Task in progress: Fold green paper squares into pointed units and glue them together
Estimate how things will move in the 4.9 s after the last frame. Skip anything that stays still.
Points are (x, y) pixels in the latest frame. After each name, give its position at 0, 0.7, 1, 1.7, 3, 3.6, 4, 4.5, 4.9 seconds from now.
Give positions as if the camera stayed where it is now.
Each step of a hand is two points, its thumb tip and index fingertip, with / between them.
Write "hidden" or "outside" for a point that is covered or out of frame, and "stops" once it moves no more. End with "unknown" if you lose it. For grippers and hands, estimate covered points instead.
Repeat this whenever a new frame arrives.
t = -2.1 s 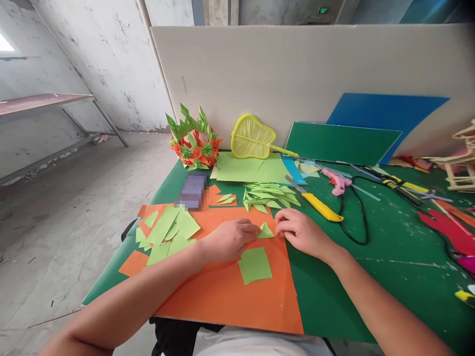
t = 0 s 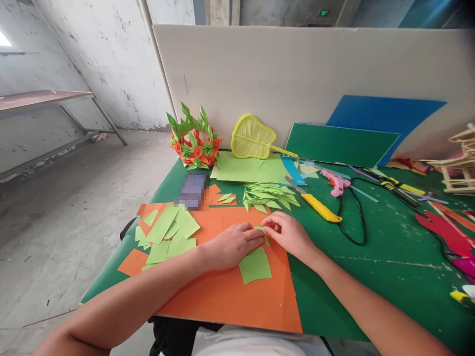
left hand: (247, 250)/(269, 244) (249, 251)/(270, 247) (248, 250)/(265, 244) (250, 249)/(262, 244) (241, 242)/(259, 243) (240, 236)/(258, 235) (244, 235)/(258, 239) stops
right hand: (266, 226)/(264, 227) (264, 226)/(262, 232) (264, 227)/(261, 232) (263, 228)/(262, 233) (271, 235)/(259, 231) (270, 230)/(258, 230) (269, 227)/(258, 231) (267, 241)/(265, 242) (266, 241)/(263, 242)

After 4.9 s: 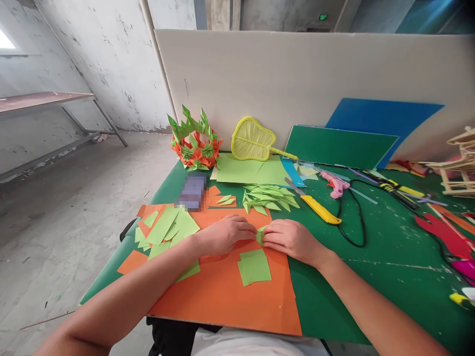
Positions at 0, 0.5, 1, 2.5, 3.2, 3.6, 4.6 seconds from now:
left hand: (240, 238)/(258, 242) (240, 241)/(258, 243) (242, 240)/(259, 242) (241, 242)/(260, 244) (241, 248)/(263, 243) (243, 245)/(258, 243) (248, 246)/(256, 244)
right hand: (266, 243)/(263, 243) (265, 240)/(264, 243) (266, 236)/(267, 240) (266, 236)/(261, 233) (264, 239)/(263, 233) (265, 234)/(264, 235) (266, 233)/(265, 237)

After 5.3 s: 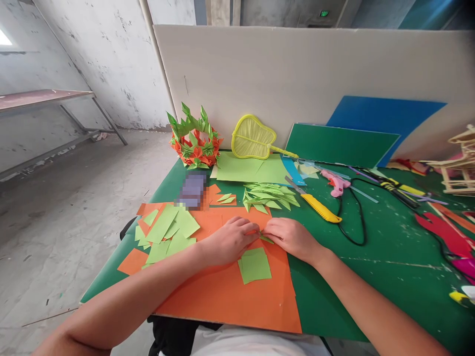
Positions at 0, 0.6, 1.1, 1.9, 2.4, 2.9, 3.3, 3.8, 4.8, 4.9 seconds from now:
right hand: (265, 234)/(263, 238) (264, 233)/(263, 238) (269, 235)/(266, 240) (272, 236)/(271, 242) (270, 228)/(258, 231) (263, 237)/(261, 240) (263, 233)/(262, 238) (264, 233)/(266, 236) (263, 230)/(256, 229) (264, 230)/(257, 230)

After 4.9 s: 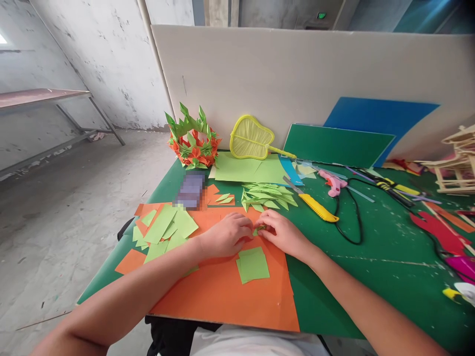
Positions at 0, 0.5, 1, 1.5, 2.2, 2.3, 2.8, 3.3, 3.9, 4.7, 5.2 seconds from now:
small folded green paper piece: (257, 230) (256, 230) (258, 230) (258, 237) (257, 242) (257, 242) (259, 242) (258, 234) (254, 241) (258, 236) (258, 228)
left hand: (247, 238)/(254, 241) (255, 232)/(251, 231) (260, 224)/(254, 228) (261, 231)/(253, 234) (257, 241)/(252, 239) (256, 241)/(252, 239) (261, 236)/(255, 238) (260, 228)/(252, 231) (255, 230)/(250, 234) (257, 229)/(251, 236) (261, 226)/(251, 232)
right hand: (262, 230)/(256, 230) (258, 229)/(259, 231) (258, 225)/(260, 229) (257, 228)/(259, 232) (257, 231)/(259, 236) (256, 232)/(260, 237) (258, 227)/(261, 234) (257, 227)/(258, 232) (253, 236)/(258, 238) (258, 228)/(259, 231) (256, 232)/(268, 238)

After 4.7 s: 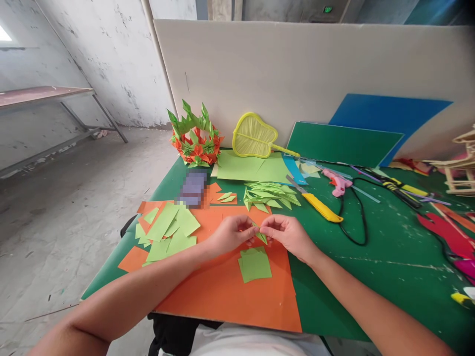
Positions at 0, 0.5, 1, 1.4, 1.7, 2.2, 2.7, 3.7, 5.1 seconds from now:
right hand: (261, 227)/(262, 231) (258, 231)/(271, 237) (262, 226)/(265, 233) (263, 226)/(263, 229) (264, 230)/(259, 232) (268, 232)/(261, 233) (266, 232)/(262, 233) (264, 227)/(265, 231) (265, 227)/(268, 234)

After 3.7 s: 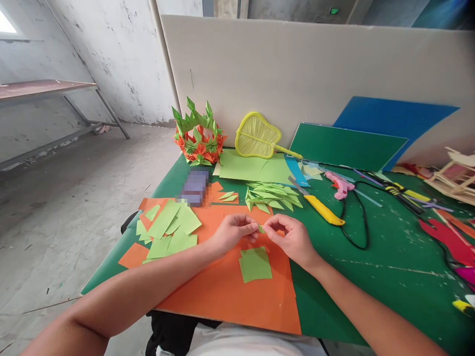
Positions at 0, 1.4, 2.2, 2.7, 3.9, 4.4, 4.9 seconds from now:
left hand: (263, 224)/(257, 228) (263, 225)/(259, 228) (259, 232)/(255, 237) (250, 230)/(252, 233) (248, 235)/(250, 239) (248, 234)/(248, 235) (248, 232)/(248, 233)
right hand: (265, 227)/(267, 232) (266, 228)/(270, 234) (264, 232)/(264, 233) (261, 227)/(259, 230) (260, 235)/(260, 239) (261, 234)/(261, 238) (260, 232)/(258, 233)

